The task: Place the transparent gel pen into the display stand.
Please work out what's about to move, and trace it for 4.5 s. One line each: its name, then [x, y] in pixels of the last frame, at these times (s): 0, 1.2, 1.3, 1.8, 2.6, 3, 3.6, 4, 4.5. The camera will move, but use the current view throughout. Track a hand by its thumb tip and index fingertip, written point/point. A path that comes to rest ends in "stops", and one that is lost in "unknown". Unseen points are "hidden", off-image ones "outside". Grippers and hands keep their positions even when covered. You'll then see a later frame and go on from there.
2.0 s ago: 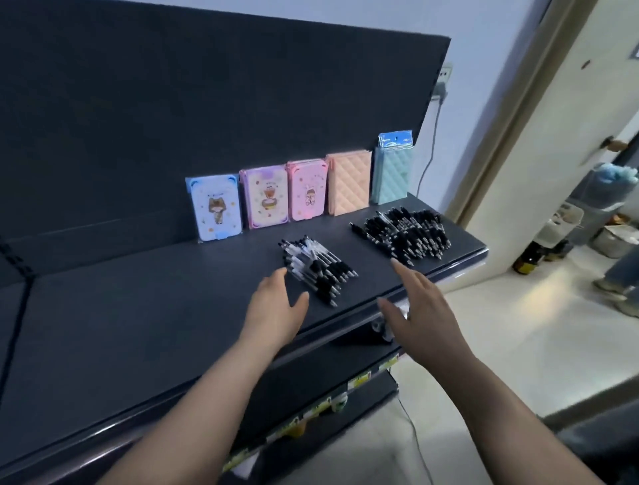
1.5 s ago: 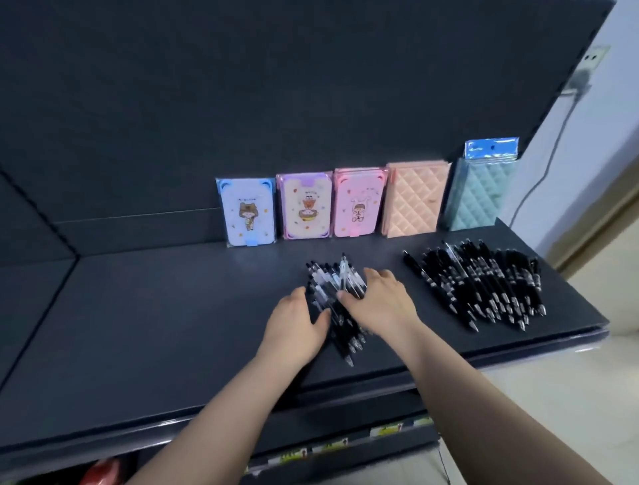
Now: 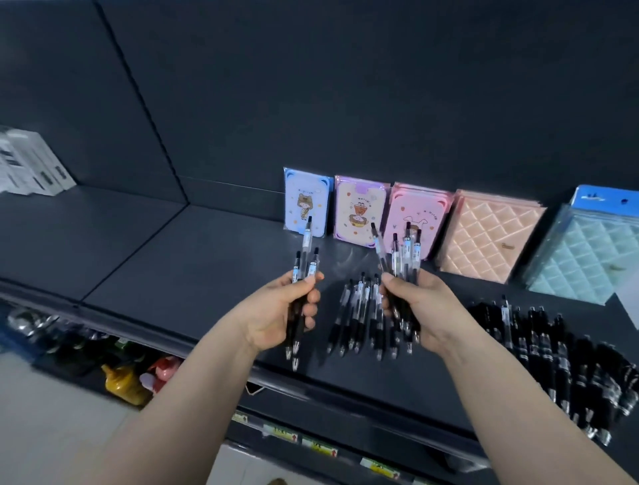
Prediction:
bunch of transparent gel pens: [303, 295] outside outside outside outside outside outside outside outside
left hand: [317, 279]/[323, 278] outside outside outside outside outside outside outside outside
right hand: [381, 278]/[380, 276] outside outside outside outside outside outside outside outside

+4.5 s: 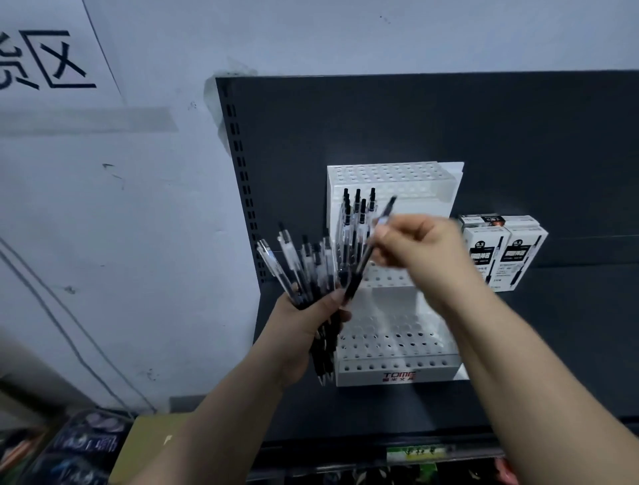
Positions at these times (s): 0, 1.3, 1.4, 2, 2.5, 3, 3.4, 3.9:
bunch of transparent gel pens: [315, 300] [324, 317] [320, 318] [316, 324] [335, 327] [340, 316] [324, 313] [329, 317]
transparent gel pen: hidden [355, 283] [365, 278] [373, 249] hidden hidden hidden hidden
transparent gel pen: hidden hidden hidden hidden [365, 311] [377, 286] [401, 192] [381, 223]
left hand: [344, 297]/[345, 292] [354, 312]/[356, 305] [347, 308]/[348, 303] [345, 310]/[348, 314] [365, 308]/[377, 305] [370, 302]/[380, 297] [351, 300]/[359, 295] [360, 307]/[362, 299]
right hand: [373, 230]/[370, 229] [351, 272]/[351, 275] [369, 255]/[364, 254] [377, 233]/[375, 230] [363, 290]/[361, 297] [374, 277]/[375, 280] [407, 176]/[403, 183] [388, 220]/[388, 220]

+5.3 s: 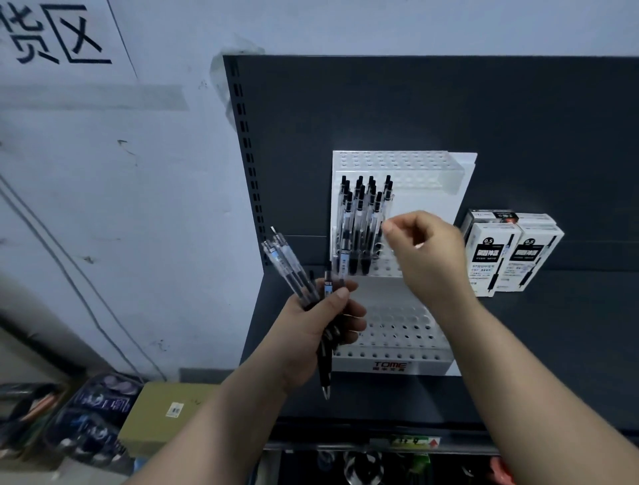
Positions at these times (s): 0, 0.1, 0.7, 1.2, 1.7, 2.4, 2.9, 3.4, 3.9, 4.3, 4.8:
bunch of transparent gel pens: [313, 305] [321, 305] [319, 303] [314, 307] [324, 309] [323, 313] [337, 320] [327, 304] [337, 303] [340, 305] hidden
transparent gel pen: hidden hidden [408, 208] [380, 232] hidden hidden hidden hidden hidden hidden hidden
transparent gel pen: hidden hidden hidden [332, 289] [373, 271] [385, 234] stops
transparent gel pen: hidden hidden hidden hidden hidden hidden [357, 335] [394, 276] [405, 196] [397, 207] [397, 207]
left hand: [345, 291]/[358, 287] [356, 296]/[366, 290] [345, 277]/[356, 279] [340, 288]/[349, 298] [361, 297]/[376, 298] [349, 309]/[349, 302] [372, 333]/[380, 328] [370, 309]/[397, 308] [350, 302]/[362, 317] [360, 311]/[383, 307] [381, 308]/[395, 306]
right hand: [382, 224]/[382, 229] [353, 259]/[358, 265] [413, 195]/[421, 193] [383, 214]/[385, 220] [382, 242]/[380, 250] [387, 218]/[387, 217] [356, 294]/[356, 294] [397, 264]/[391, 261] [406, 180]/[405, 174] [405, 214]/[404, 203] [405, 247]/[397, 246]

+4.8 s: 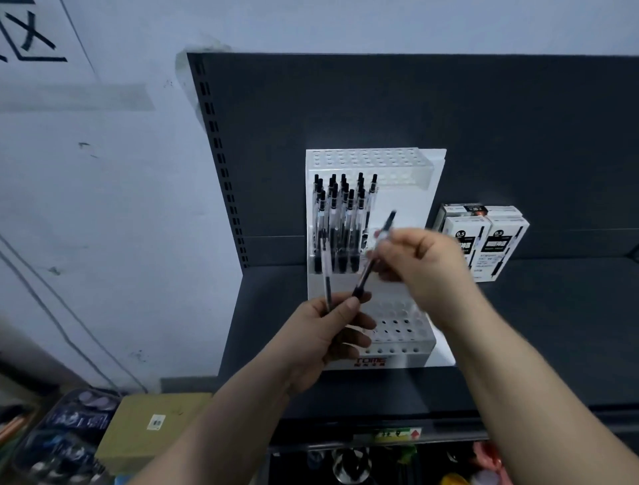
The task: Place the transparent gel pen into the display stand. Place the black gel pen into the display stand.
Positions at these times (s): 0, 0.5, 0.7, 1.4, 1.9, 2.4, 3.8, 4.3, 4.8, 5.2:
transparent gel pen: [373, 256] [373, 210] [371, 217] [372, 210] hidden hidden hidden hidden hidden hidden
transparent gel pen: [326, 280] [307, 275] [312, 279] [399, 190] [372, 208] [375, 226] hidden hidden hidden hidden
left hand: [358, 304]/[372, 302] [327, 292]/[341, 300] [316, 292]/[335, 305] [312, 266]/[311, 256] [311, 262]/[309, 242] [362, 281]/[354, 239] outside outside outside outside
right hand: [378, 243]/[371, 242] [377, 197]/[375, 191] [374, 204]/[374, 204] [407, 172]/[415, 167] [376, 195]/[378, 196] [416, 266]/[438, 223] outside outside outside outside

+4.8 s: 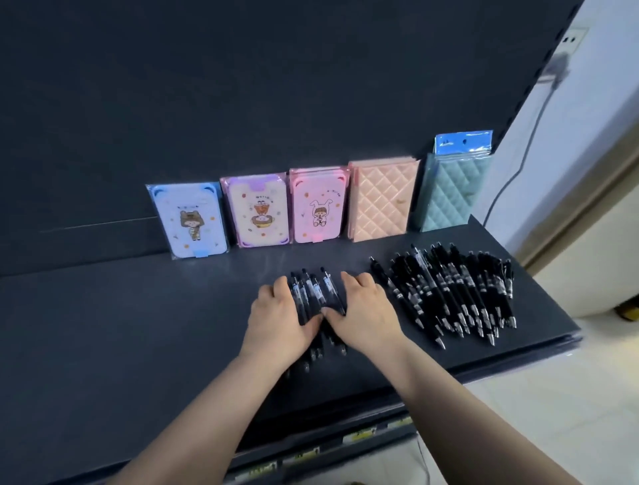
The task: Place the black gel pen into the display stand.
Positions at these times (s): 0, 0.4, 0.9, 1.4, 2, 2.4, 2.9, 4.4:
bunch of transparent gel pens: [315, 310] [318, 311] [298, 295] [352, 290] [352, 291] [303, 318] outside hidden
small bunch of transparent gel pens: hidden hidden [366, 287] [442, 257] [424, 255] [342, 273] hidden hidden
left hand: [322, 313]/[282, 277] [304, 313]/[285, 282] [326, 287]/[300, 291] [365, 268]/[371, 279] [366, 262]/[375, 267] [320, 296]/[323, 288] outside unknown
right hand: [324, 305]/[345, 268] [336, 308]/[347, 263] [354, 278]/[344, 278] [431, 271]/[450, 273] [408, 256]/[410, 266] [312, 283]/[317, 289] outside unknown

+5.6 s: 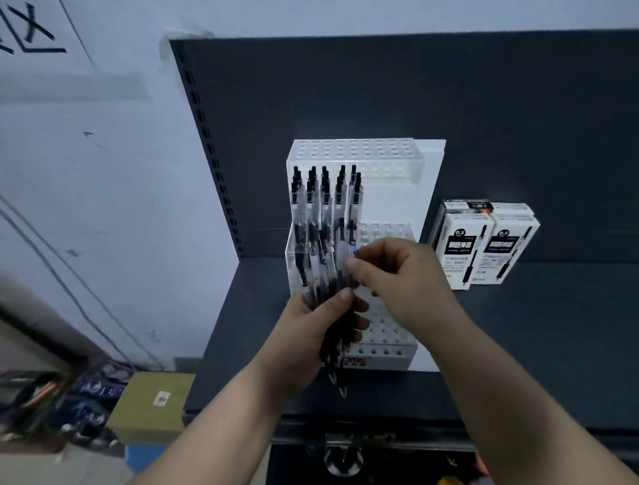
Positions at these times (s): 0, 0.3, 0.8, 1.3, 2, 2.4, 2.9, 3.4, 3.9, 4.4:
bunch of transparent gel pens: [326, 300] [328, 303] [307, 298] [330, 308] [317, 297] [314, 304] [324, 311] [326, 314] [316, 314] [336, 331]
transparent gel pen: [350, 270] [394, 238] [366, 204] [366, 199] [366, 199] [366, 199] hidden hidden hidden hidden
transparent gel pen: hidden hidden hidden [349, 267] [381, 185] [382, 181] [368, 208] [368, 208] hidden hidden
transparent gel pen: hidden hidden hidden hidden hidden hidden hidden [378, 234] [366, 222] [365, 217]
left hand: [352, 294]/[361, 289] [352, 292]/[361, 289] [324, 288]/[334, 281] [355, 299]/[364, 296] [337, 281]/[346, 277] [332, 283]/[341, 278] [343, 289]/[346, 295] [346, 285]/[358, 284] [331, 291]/[344, 286] [360, 310]/[378, 299]
right hand: [345, 260]/[352, 260] [391, 212]/[403, 219] [369, 188]/[370, 196] [347, 246]/[348, 245] [385, 167]/[384, 164] [392, 165]/[389, 161] [367, 210]/[374, 210] [381, 220]/[387, 215] [367, 204]/[370, 215] [340, 279]/[348, 279]

